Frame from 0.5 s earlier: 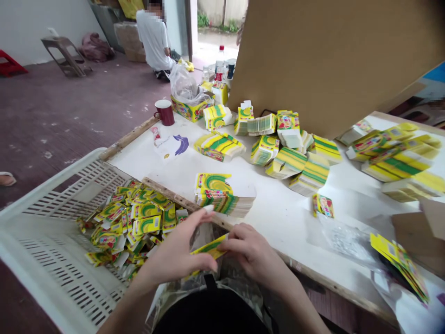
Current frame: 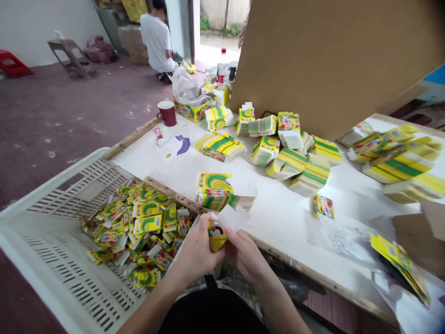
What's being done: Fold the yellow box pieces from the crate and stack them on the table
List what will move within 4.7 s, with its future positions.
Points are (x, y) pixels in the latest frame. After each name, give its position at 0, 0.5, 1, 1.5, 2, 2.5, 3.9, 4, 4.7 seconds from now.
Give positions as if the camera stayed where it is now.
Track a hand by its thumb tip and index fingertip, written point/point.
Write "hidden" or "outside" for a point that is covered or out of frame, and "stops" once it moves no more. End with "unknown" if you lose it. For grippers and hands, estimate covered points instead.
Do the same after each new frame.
yellow and green paper box: (220, 233) (220, 229) (213, 231) (179, 217) (153, 221) stops
yellow and green paper box: (216, 182) (216, 182) (216, 182) (216, 182) (212, 190) (208, 218) (214, 237) (217, 239) (204, 228)
left hand: (223, 245)/(218, 220) (221, 246)/(222, 220) (217, 246)/(215, 219) (185, 228)/(175, 207) (211, 227)/(208, 211) (200, 219)/(206, 213) (217, 249)/(211, 219) (217, 252)/(215, 221) (203, 238)/(199, 215)
right hand: (228, 224)/(213, 217) (217, 236)/(216, 209) (221, 241)/(212, 233) (227, 203)/(226, 192) (223, 204)/(228, 197) (219, 229)/(215, 222) (221, 248)/(210, 235) (222, 253)/(210, 241) (211, 232)/(215, 203)

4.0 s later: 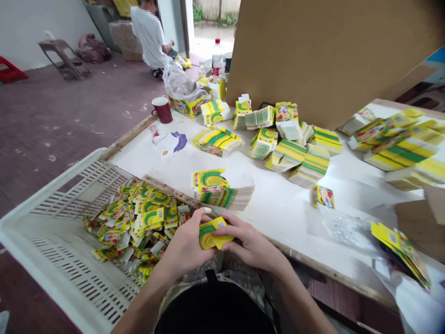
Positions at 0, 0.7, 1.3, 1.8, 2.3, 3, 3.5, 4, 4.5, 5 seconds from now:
yellow and green paper box: (214, 233) (202, 225) (146, 220) stops
yellow and green paper box: (212, 179) (212, 179) (212, 178) (185, 214) (192, 211) (218, 224) (212, 229) (212, 232) (210, 233) (213, 226)
left hand: (216, 246)/(213, 215) (202, 233)/(197, 210) (214, 235)/(213, 224) (160, 212)/(191, 200) unknown
right hand: (220, 246)/(208, 236) (209, 226)/(212, 198) (223, 187)/(224, 176) (202, 234)/(208, 224) (204, 231)/(204, 223) (227, 228)/(233, 203) (214, 236)/(211, 208) (223, 244)/(212, 229) (222, 242)/(211, 237) (222, 235)/(214, 224)

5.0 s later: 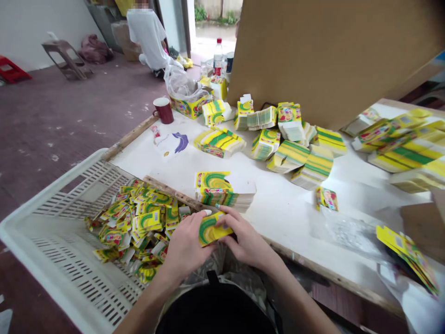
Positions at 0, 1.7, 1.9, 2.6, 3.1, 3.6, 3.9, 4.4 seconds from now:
yellow and green paper box: (214, 181) (194, 213) (201, 213) (217, 223) (210, 236) (214, 236) (189, 219) (140, 227)
right hand: (224, 238)/(216, 226) (207, 229)/(209, 221) (222, 220)/(221, 222) (228, 220)/(236, 202) (217, 240)/(211, 215) (221, 245)/(213, 237) (220, 212)/(222, 193) (224, 192)/(227, 187)

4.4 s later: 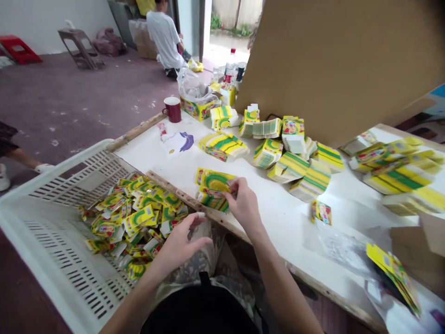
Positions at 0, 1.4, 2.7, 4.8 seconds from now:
yellow and green paper box: (216, 181) (223, 236) (152, 223) hidden
yellow and green paper box: hidden (234, 180) (232, 179) (204, 224)
left hand: (209, 235)/(204, 214) (222, 252)/(217, 222) (173, 237)/(165, 216) (209, 222)/(218, 216)
right hand: (227, 194)/(230, 189) (229, 232)/(219, 220) (227, 208)/(233, 188) (214, 238)/(225, 232)

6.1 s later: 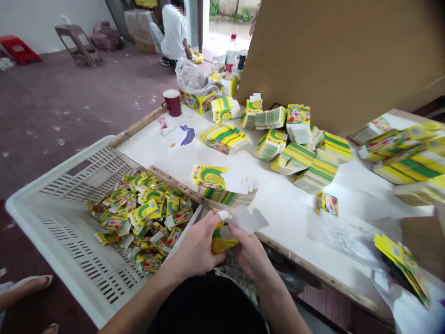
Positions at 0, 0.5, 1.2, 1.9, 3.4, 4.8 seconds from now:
yellow and green paper box: (225, 234) (216, 225) (169, 216) (149, 212) (149, 212) hidden
yellow and green paper box: (213, 177) (213, 177) (213, 177) (189, 211) (223, 225) hidden
left hand: (223, 248)/(225, 213) (217, 236)/(214, 213) (182, 228)/(172, 206) unknown
right hand: (231, 223)/(220, 209) (223, 232)/(212, 218) (219, 201)/(222, 186) (212, 219)/(217, 208) (232, 221)/(226, 210) (216, 193)/(216, 179)

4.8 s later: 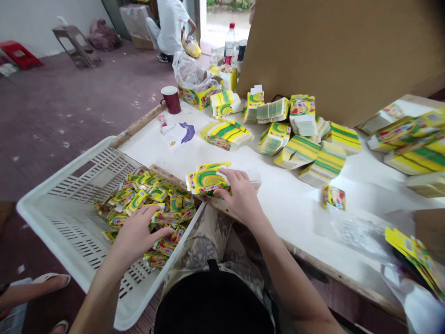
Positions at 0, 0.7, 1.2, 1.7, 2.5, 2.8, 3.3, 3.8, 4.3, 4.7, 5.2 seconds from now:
yellow and green paper box: (210, 179) (192, 210) (203, 216) (200, 211) (198, 215) (196, 212) (200, 207) (201, 214) (202, 213) (207, 206) (208, 211)
left hand: (175, 227)/(167, 210) (186, 204)/(206, 199) (207, 215)/(215, 201) (197, 208)/(216, 201) (197, 207)/(215, 203) (181, 203)/(202, 196) (182, 198)/(195, 185) (201, 207)/(202, 199) (197, 209)/(197, 216) (201, 205)/(203, 210) (207, 212)/(208, 213)
right hand: (218, 190)/(217, 176) (209, 227)/(218, 212) (216, 224)/(225, 214) (209, 234)/(218, 212) (208, 233)/(212, 224) (203, 235)/(204, 224) (220, 223)/(218, 215) (215, 225)/(221, 228) (211, 228)/(220, 235) (218, 222)/(222, 218) (218, 222)/(228, 222)

